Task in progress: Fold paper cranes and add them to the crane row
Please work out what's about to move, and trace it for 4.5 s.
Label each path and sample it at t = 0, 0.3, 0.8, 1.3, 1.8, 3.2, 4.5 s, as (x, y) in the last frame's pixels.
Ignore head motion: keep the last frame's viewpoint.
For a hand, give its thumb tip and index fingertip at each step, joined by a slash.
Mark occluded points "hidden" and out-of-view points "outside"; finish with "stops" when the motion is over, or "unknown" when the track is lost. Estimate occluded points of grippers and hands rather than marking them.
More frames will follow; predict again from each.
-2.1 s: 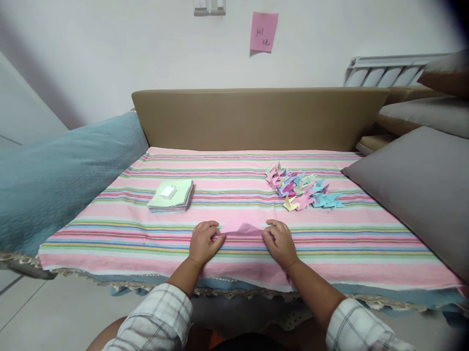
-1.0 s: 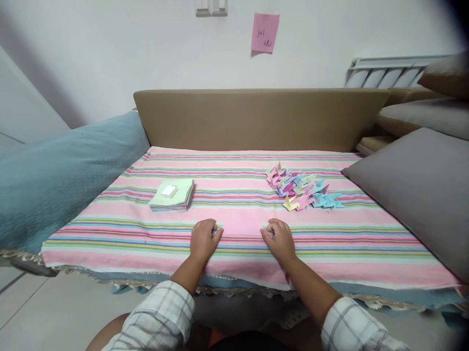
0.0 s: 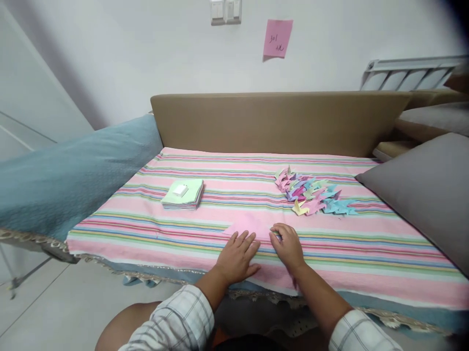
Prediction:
left hand: (259, 268)/(261, 243) (261, 268)/(261, 244) (222, 230)/(223, 230) (226, 229)/(224, 234) (226, 232)/(224, 236) (229, 237)/(235, 237) (240, 246)/(245, 240)
right hand: (272, 233)/(271, 230) (269, 241)/(263, 236) (263, 248)/(255, 240) (250, 245)/(246, 234) stops

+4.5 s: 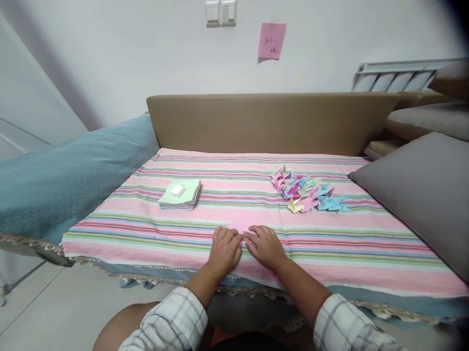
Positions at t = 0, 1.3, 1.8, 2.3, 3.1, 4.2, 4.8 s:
pink origami paper sheet: (243, 222) (250, 224) (249, 222) (253, 226) (256, 243) (254, 229) (254, 230)
left hand: (237, 245)/(242, 238) (242, 244)/(244, 236) (242, 244)/(244, 236) (253, 240)/(252, 229) (249, 241)/(254, 239) (248, 235)/(244, 239) (247, 235)/(249, 221)
right hand: (247, 243)/(243, 234) (275, 236)/(275, 238) (272, 229)/(275, 237) (276, 232)/(279, 240) (271, 246)/(264, 237) (266, 232)/(269, 240) (265, 232)/(270, 240)

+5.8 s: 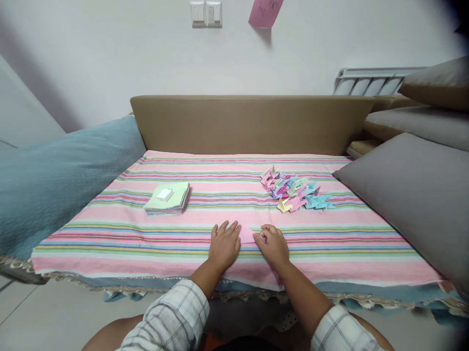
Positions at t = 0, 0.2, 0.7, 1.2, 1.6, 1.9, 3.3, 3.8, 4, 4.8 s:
pink origami paper sheet: (245, 234) (245, 234) (245, 234) (246, 234) (246, 234) (247, 234) (246, 234) (244, 232) (244, 232) (249, 249)
left hand: (239, 239)/(243, 226) (238, 238)/(242, 227) (240, 241)/(241, 226) (240, 241)/(241, 226) (239, 240)/(241, 226) (239, 240)/(241, 226) (235, 240)/(240, 225) (234, 241)/(238, 237) (232, 240)/(236, 235) (233, 247)/(241, 247)
right hand: (256, 235)/(261, 242) (256, 235)/(261, 241) (260, 238)/(258, 233) (248, 255)/(246, 241) (256, 251)/(256, 241) (265, 248)/(266, 241) stops

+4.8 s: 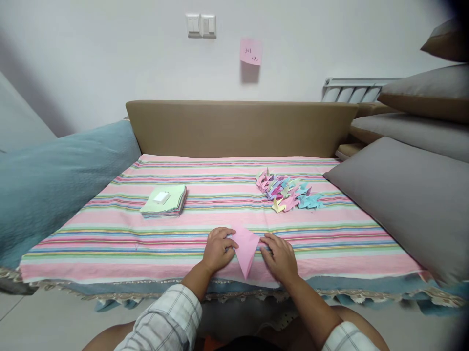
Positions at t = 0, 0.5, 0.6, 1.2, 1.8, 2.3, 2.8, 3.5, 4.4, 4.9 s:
pink origami paper sheet: (245, 249) (245, 250) (245, 249) (247, 251) (242, 246) (243, 246) (242, 247) (239, 236) (239, 232) (239, 232)
left hand: (230, 248)/(238, 248) (238, 249)/(238, 244) (237, 248)/(238, 240) (237, 234)/(241, 227) (215, 238)/(222, 238) (221, 253)/(230, 243) (222, 251)/(228, 243) (225, 243)/(219, 246) (225, 238)/(218, 245) (221, 239)/(219, 239)
right hand: (263, 247)/(261, 239) (256, 237)/(254, 239) (254, 236)/(254, 238) (252, 235)/(256, 237) (256, 230)/(258, 234) (255, 228)/(256, 223) (263, 252)/(253, 247) (256, 240)/(261, 247) stops

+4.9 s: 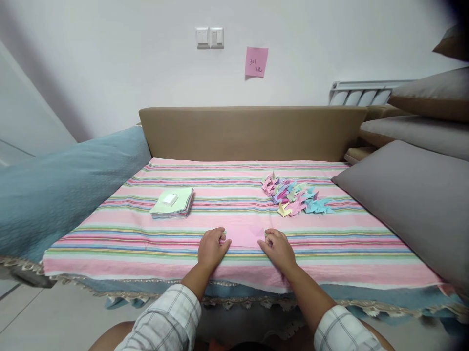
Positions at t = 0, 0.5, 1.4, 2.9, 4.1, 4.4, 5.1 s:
left hand: (227, 241)/(225, 241) (226, 239)/(233, 236) (249, 262)/(253, 245) (236, 253)/(243, 250) (238, 243)/(238, 238) (237, 243)/(238, 235) (236, 246)/(235, 232)
right hand: (261, 241)/(268, 248) (261, 241)/(258, 236) (263, 235)/(261, 224) (260, 250)/(253, 243) (250, 239)/(256, 245) (250, 240)/(257, 245) (246, 257)/(241, 247)

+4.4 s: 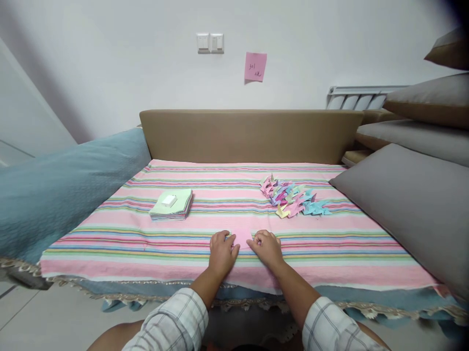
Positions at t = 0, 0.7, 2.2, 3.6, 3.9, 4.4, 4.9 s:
right hand: (249, 241)/(256, 247) (245, 258)/(239, 248) (235, 245)/(233, 238) (255, 250)/(252, 248) (253, 248)/(253, 236) (254, 248)/(252, 236) (252, 249)/(250, 243)

